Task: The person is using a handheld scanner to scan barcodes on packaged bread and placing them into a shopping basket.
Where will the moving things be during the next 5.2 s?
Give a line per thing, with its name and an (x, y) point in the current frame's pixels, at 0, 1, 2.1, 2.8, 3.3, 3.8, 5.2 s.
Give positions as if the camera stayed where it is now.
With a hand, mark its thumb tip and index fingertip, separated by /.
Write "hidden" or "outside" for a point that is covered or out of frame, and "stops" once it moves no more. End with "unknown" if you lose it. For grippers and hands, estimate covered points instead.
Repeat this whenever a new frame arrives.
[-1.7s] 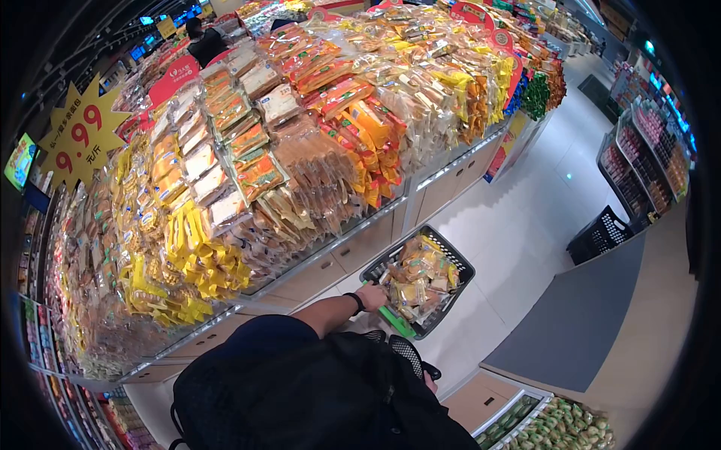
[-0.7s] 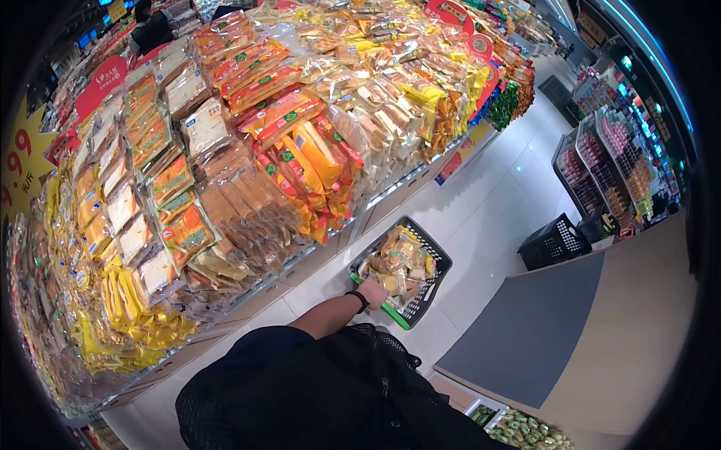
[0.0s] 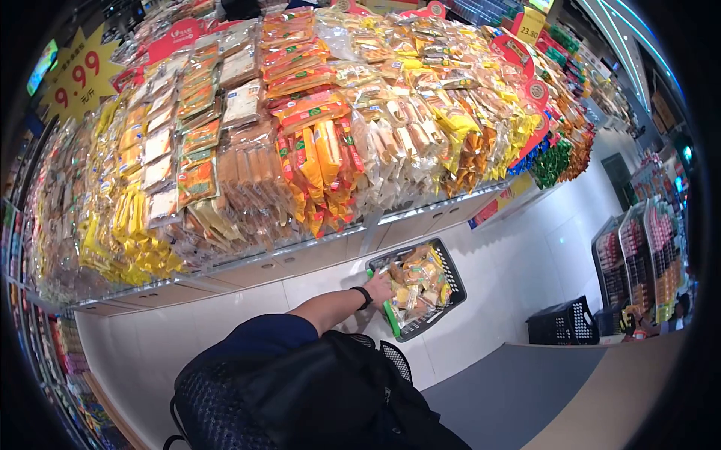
black handheld barcode scanner: hidden (409, 322) (396, 337) (433, 336) (389, 346) (319, 344) (466, 353)
orange and red bread packet: (300, 83) (300, 83) (299, 18) (387, 265) (371, 297) (330, 305) (438, 256)
left hand: (380, 305)/(388, 294) (286, 75)/(283, 62) (293, 36)/(285, 9) (387, 257)/(400, 257) (372, 285)/(380, 281) (328, 293)/(340, 290) (446, 254)/(431, 246)
right hand: (429, 373)/(424, 377) (399, 326)/(399, 329) (388, 340)/(388, 346) (425, 347)/(426, 346) (380, 362)/(386, 350) (313, 367)/(323, 348) (457, 355)/(455, 360)

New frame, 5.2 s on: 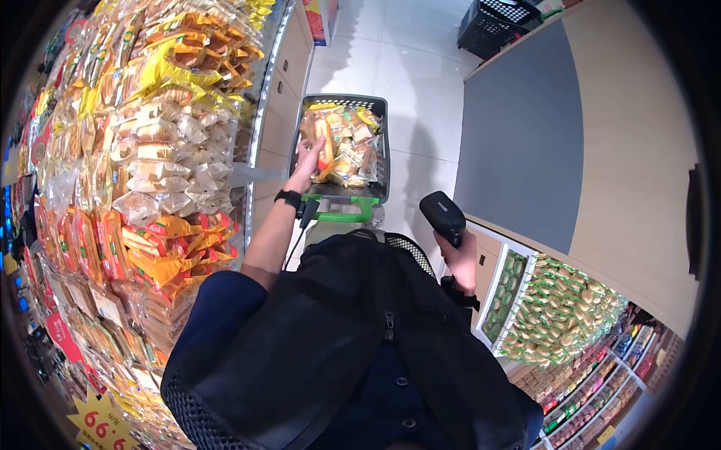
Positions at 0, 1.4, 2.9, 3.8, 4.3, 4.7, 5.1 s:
black handheld barcode scanner: (443, 215) (369, 245) (373, 251) (396, 272) (405, 252) (433, 230) (434, 229)
orange and red bread packet: (320, 146) (344, 152) stops
orange and red bread packet: hidden (90, 238) (164, 212) (336, 188) (325, 182) (335, 158) (370, 145)
left hand: (324, 136)/(308, 138) (93, 265)/(69, 259) (160, 296)/(137, 276) (375, 212)/(365, 184) (371, 182)/(355, 168) (350, 147)/(335, 146) (359, 161)/(356, 161)
right hand: (435, 230)/(440, 231) (370, 262)/(376, 250) (373, 264)/(377, 256) (404, 293)/(398, 273) (415, 270)/(413, 252) (429, 248)/(434, 233) (429, 246)/(437, 233)

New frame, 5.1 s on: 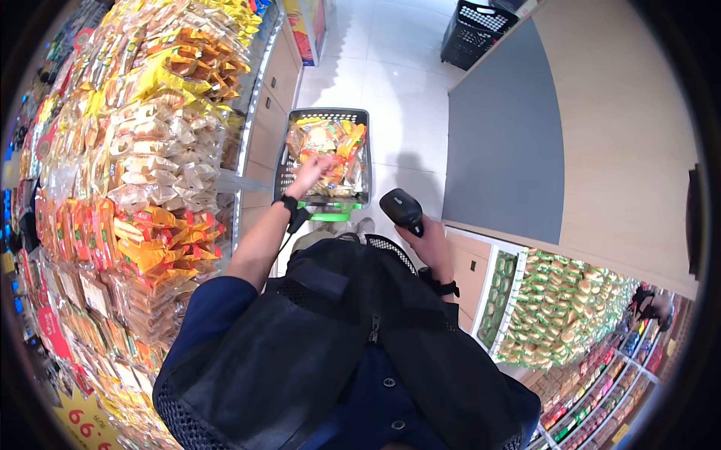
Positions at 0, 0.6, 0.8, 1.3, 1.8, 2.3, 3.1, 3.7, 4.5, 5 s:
black shopping basket with green handle: (326, 157) (334, 157) (334, 157) (332, 162) (327, 171) (320, 183) (323, 188) (324, 185) (340, 173) (340, 173)
black handheld barcode scanner: (402, 210) (387, 208) (395, 212) hidden hidden hidden hidden hidden hidden hidden
orange and red bread packet: (329, 162) (329, 162) (329, 162) (329, 162) (329, 162) (329, 162) (329, 162) (318, 183) (307, 171) (282, 203)
left hand: (331, 155)/(330, 158) (337, 232)/(329, 215) (334, 230)/(329, 215) (326, 232)/(325, 213) (319, 246)/(318, 230) (311, 263)/(311, 250) (316, 246)/(300, 255) (310, 228)/(298, 232) (270, 216)/(264, 209) (274, 296)/(245, 275)
right hand: (398, 226)/(407, 215) (388, 220)/(396, 217) (395, 223)/(402, 222) (397, 261)/(403, 257) (381, 277)/(393, 270) (381, 313)/(395, 306) (332, 207)/(334, 201) (322, 185)/(318, 167) (305, 184)/(277, 160) (263, 257)/(248, 228)

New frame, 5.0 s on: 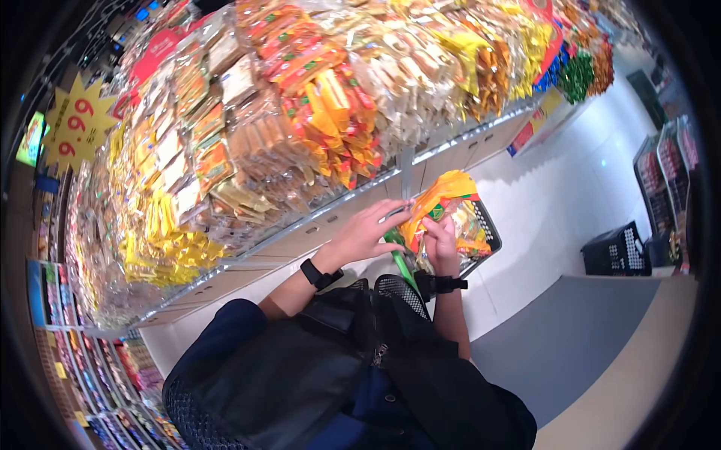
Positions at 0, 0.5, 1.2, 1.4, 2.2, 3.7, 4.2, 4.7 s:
orange and red bread packet: (436, 207) (305, 215) (299, 226) (328, 219) (343, 206) (291, 41) (293, 48) (301, 63)
left hand: (403, 247)/(411, 212) (271, 232)/(275, 215) (250, 211)/(253, 188) (272, 202)/(278, 179) (296, 182)/(303, 172) (247, 185)/(252, 157) (244, 200)/(251, 176) (295, 188)/(304, 168)
right hand: (424, 218)/(431, 193) (290, 228)/(312, 204) (319, 227)/(323, 214) (355, 215)/(351, 207) (353, 215)/(353, 205) (278, 38)/(300, 31) (286, 47)/(314, 29) (378, 138)/(378, 136)

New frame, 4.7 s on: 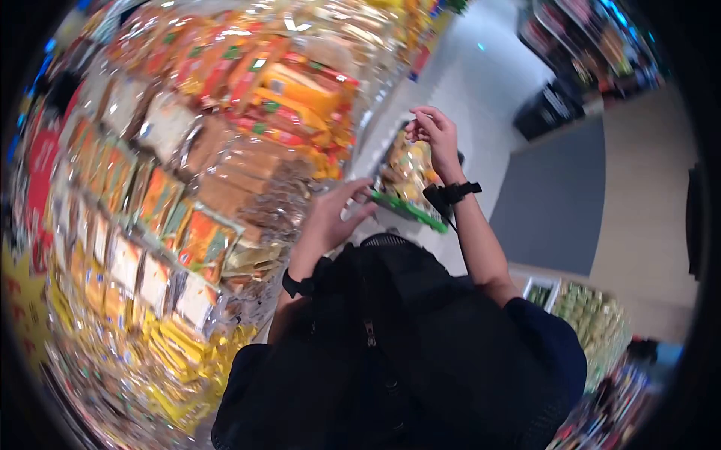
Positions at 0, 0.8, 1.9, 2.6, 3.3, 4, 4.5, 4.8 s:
orange and red bread packet: (447, 170) (447, 170) (447, 128) (425, 170) (400, 250) (409, 150) (331, 131) (284, 93)
left hand: (373, 206)/(368, 178) (436, 195)/(427, 192) (445, 168)/(443, 165) (418, 185)/(418, 174) (377, 278)/(379, 257) (423, 186)/(402, 168) (337, 141)/(314, 133) (323, 115)/(316, 100)
right hand: (417, 113)/(410, 112) (456, 163)/(454, 166) (446, 134)/(445, 135) (457, 199)/(453, 190) (444, 228)/(431, 226) (437, 149)/(418, 118) (395, 150)/(388, 117) (331, 85)/(309, 68)

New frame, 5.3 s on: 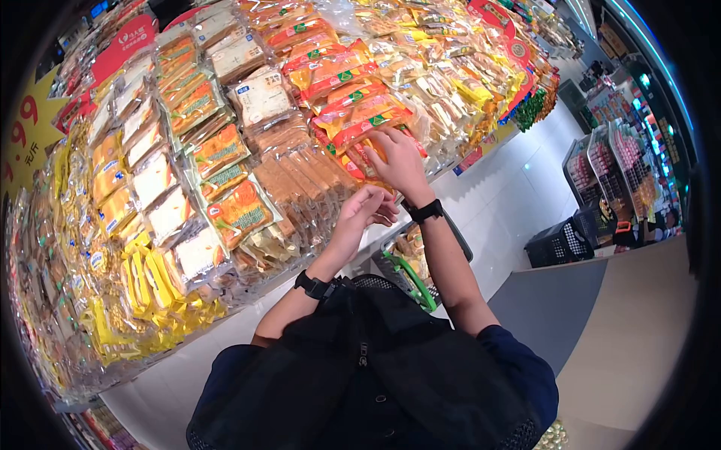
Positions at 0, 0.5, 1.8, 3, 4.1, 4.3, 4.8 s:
black shopping basket with green handle: (419, 259) (419, 259) (441, 237) (496, 233) (447, 274) (450, 274) (444, 285)
clear packet of white sandwich bread: hidden hidden (438, 254) (466, 212) (395, 312) (360, 329) (225, 315)
left hand: (377, 189)/(390, 194) (414, 216)/(415, 220) (441, 253)/(437, 251) (470, 216)/(469, 203) (380, 323)/(380, 311) (343, 343)/(339, 334) (230, 309)/(224, 298)
right hand: (370, 148)/(374, 135) (452, 221)/(455, 213) (429, 263)/(429, 262) (478, 231)/(476, 228) (418, 286)/(422, 277) (420, 286)/(424, 276) (417, 296)/(423, 285)

